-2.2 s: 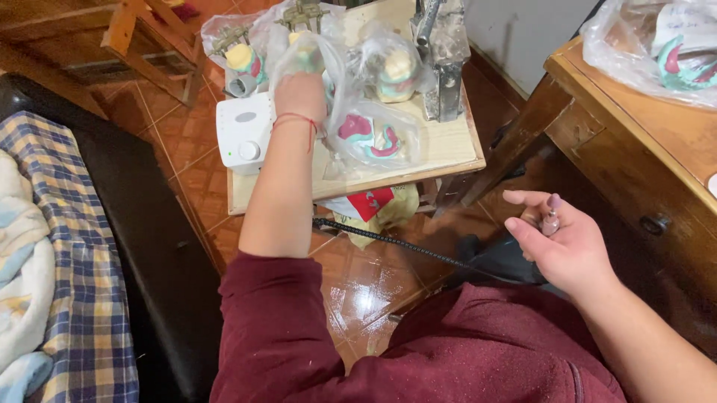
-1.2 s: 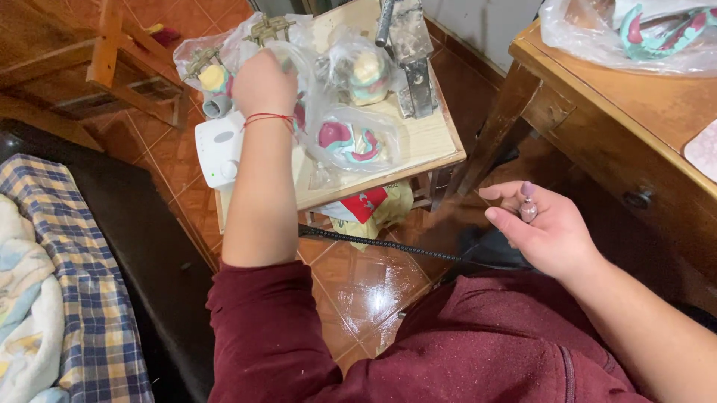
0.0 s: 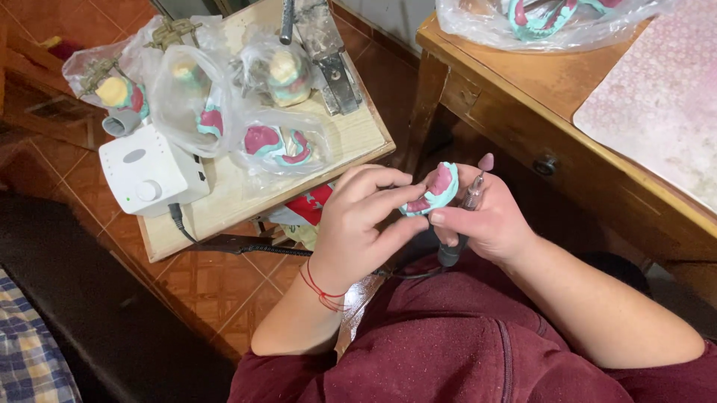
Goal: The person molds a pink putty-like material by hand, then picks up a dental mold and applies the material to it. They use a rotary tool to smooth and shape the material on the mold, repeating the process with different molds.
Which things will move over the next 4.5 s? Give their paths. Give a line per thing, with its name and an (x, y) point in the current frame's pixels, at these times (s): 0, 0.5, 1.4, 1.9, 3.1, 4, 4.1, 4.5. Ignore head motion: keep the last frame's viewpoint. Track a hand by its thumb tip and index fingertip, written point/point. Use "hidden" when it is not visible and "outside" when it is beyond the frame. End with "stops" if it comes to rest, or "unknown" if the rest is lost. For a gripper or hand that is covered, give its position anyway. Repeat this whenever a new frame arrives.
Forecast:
rotary tool handpiece with purple bit: (469, 199) (464, 200) (460, 203) (459, 200) (472, 201) (456, 205) (446, 199) (460, 183)
pink denture plate: (434, 193) (428, 191) (423, 194) (425, 191) (437, 212) (380, 173) (365, 170) (172, 104)
teal dental mold: (439, 201) (436, 199) (429, 200) (432, 198) (436, 219) (403, 212) (385, 205) (193, 121)
left hand: (428, 217)/(423, 190) (416, 214)/(415, 198) (414, 217)/(412, 205) (413, 209)/(408, 200) (413, 230)/(418, 220) (374, 203)/(379, 183) (363, 195)/(366, 179) (182, 126)/(179, 117)
right hand: (430, 218)/(432, 193) (421, 218)/(419, 203) (422, 219)/(417, 207) (423, 215)/(420, 205) (450, 222)/(437, 223) (423, 221)/(407, 193) (413, 214)/(402, 179) (428, 196)/(416, 162)

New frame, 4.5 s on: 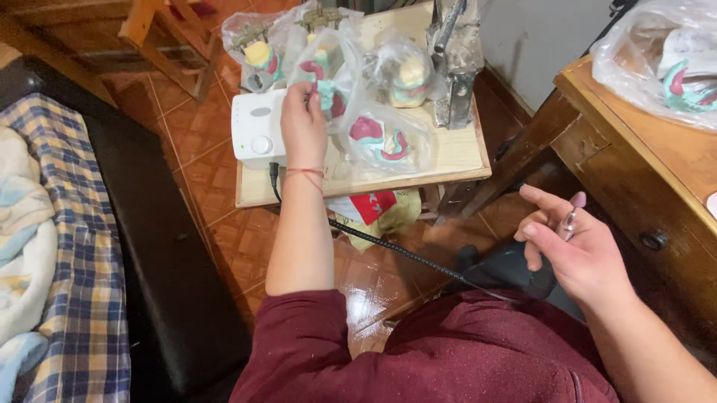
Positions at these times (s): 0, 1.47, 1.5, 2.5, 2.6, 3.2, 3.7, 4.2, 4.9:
rotary tool handpiece with purple bit: (567, 225) (588, 232) (588, 234) (526, 240) (530, 240) (534, 243) (532, 245) (545, 253) (543, 246)
pink denture plate: (313, 76) (518, 207) (518, 208) (517, 240) (520, 242) (524, 245) (523, 244) (517, 224) (519, 228)
teal dental mold: (325, 95) (351, 95) stops
left hand: (313, 97)/(312, 89) (493, 209)/(481, 166) (496, 212)/(483, 170) (507, 222)/(511, 217) (510, 226)/(517, 221) (518, 230)/(524, 228) (516, 227)/(522, 228) (517, 216)/(515, 214) (507, 215)/(506, 216)
right hand: (529, 227)/(523, 192) (528, 228)/(542, 223) (526, 229)/(541, 225) (505, 240)/(518, 257) (508, 234)/(525, 261) (513, 238)/(531, 262) (515, 238)/(526, 271) (522, 242)/(541, 265) (519, 241)/(534, 263)

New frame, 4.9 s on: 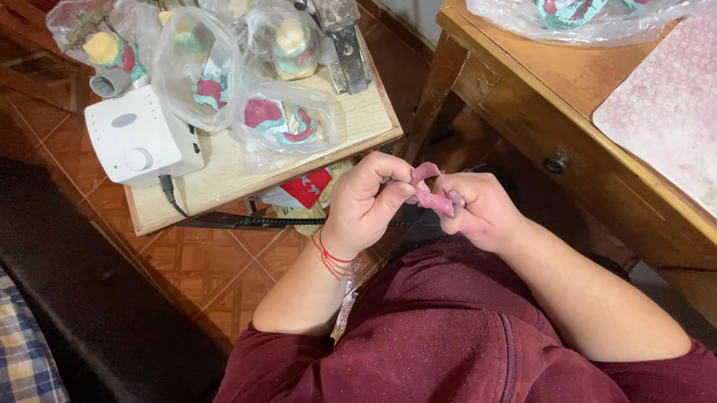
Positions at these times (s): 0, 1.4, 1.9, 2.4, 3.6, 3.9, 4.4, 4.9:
rotary tool handpiece with purple bit: (457, 200) (450, 201) (491, 191) (480, 196) (461, 195) (456, 194) (469, 180) (473, 186)
pink denture plate: (425, 193) (433, 201) (423, 177) (428, 196) (425, 201) (425, 201) (443, 189) (447, 190)
left hand: (410, 181)/(410, 182) (420, 185)/(420, 188) (411, 171)/(407, 168) (420, 190)/(427, 182) (420, 195)/(432, 188) (418, 198)/(432, 189) (442, 210)/(439, 175) (438, 211)/(443, 172)
right hand: (434, 202)/(453, 219) (439, 238)/(453, 211) (435, 190)/(445, 194) (435, 200)/(438, 209) (431, 205)/(453, 203) (427, 205)/(454, 207) (445, 172)/(456, 206) (440, 182)/(464, 200)

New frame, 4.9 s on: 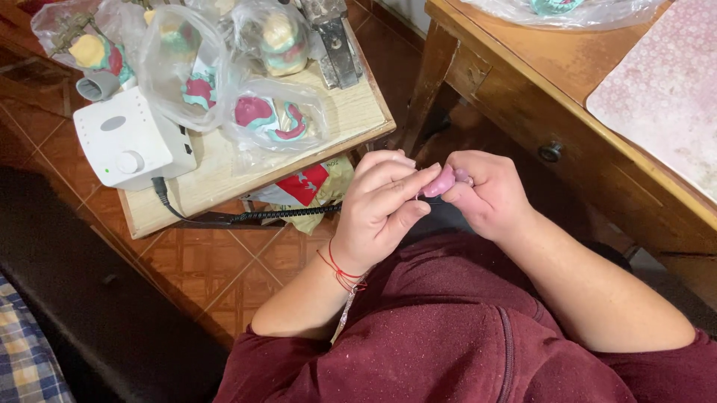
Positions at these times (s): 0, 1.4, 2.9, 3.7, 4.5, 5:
rotary tool handpiece with purple bit: (465, 178) (470, 183) (469, 195) (471, 199) (472, 186) (456, 202)
pink denture plate: (437, 184) (445, 183) (447, 181) (455, 189) (452, 198) (438, 187)
left hand: (429, 205)/(433, 165) (440, 207)/(441, 170) (435, 202)/(441, 169) (444, 210)/(448, 178) (439, 219)/(446, 184) (443, 220)/(440, 158)
right hand: (431, 175)/(457, 192) (429, 178)/(455, 193) (437, 209)/(442, 193) (440, 211)/(452, 208) (429, 225)/(453, 197) (425, 221)/(443, 208)

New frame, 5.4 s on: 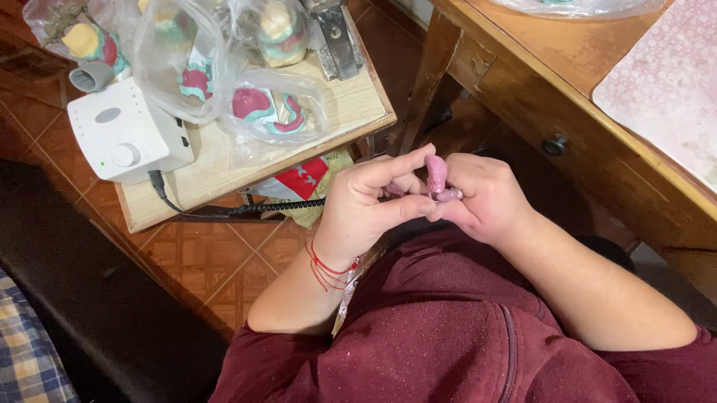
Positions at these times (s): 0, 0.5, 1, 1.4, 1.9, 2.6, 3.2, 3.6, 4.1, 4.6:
rotary tool handpiece with purple bit: (453, 194) (450, 193) (455, 195) (464, 184) (464, 189) (449, 193) (450, 193) (451, 189) (443, 195) (444, 192)
pink denture plate: (436, 177) (430, 176) (433, 180) (438, 192) (427, 181) (421, 178) (422, 177) (424, 178) (421, 178) (418, 176)
left hand: (442, 211)/(433, 154) (430, 201)/(423, 151) (431, 208)/(428, 159) (434, 219)/(436, 171) (428, 195)/(428, 166) (422, 179)/(421, 161) (423, 180)/(420, 155) (422, 178)/(422, 156) (409, 170)/(418, 158) (402, 168)/(416, 153)
right hand: (420, 198)/(444, 199) (411, 202)/(455, 199) (415, 210)/(449, 202) (417, 218)/(462, 191) (415, 207)/(463, 194) (412, 201)/(458, 196) (414, 198)/(451, 198) (414, 198)/(448, 195) (414, 192)/(437, 208) (418, 185)/(444, 206)

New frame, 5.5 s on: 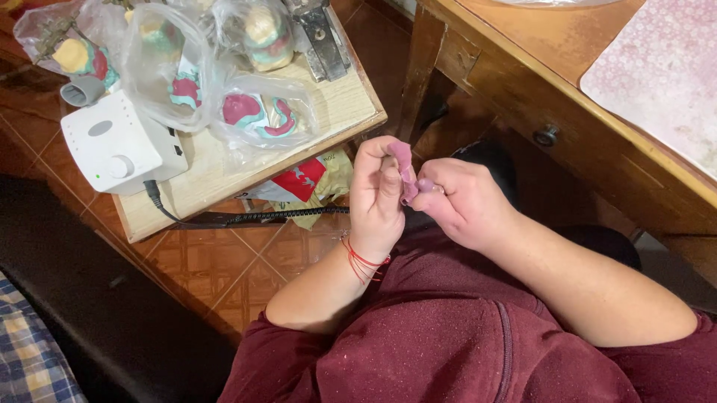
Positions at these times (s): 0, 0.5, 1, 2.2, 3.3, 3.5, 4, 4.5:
rotary tool handpiece with purple bit: (435, 188) (443, 185) (443, 199) (446, 205) (441, 208) (442, 208) (438, 209) (443, 204)
pink denture plate: (407, 175) (422, 176) (427, 180) (417, 179) (421, 184) (422, 184) (415, 187) (420, 191)
left hand: (387, 168)/(401, 150) (410, 161)/(427, 152) (421, 161)/(435, 153) (402, 167)/(409, 145) (412, 181)/(418, 147) (412, 183)/(418, 149) (403, 185)/(397, 150) (414, 191)/(412, 151)
right hand: (412, 180)/(429, 199) (406, 192)/(438, 196) (405, 208)/(425, 198) (410, 209)/(439, 207) (405, 229)/(415, 203) (406, 229)/(416, 202) (406, 222)/(422, 206) (406, 227)/(427, 211)

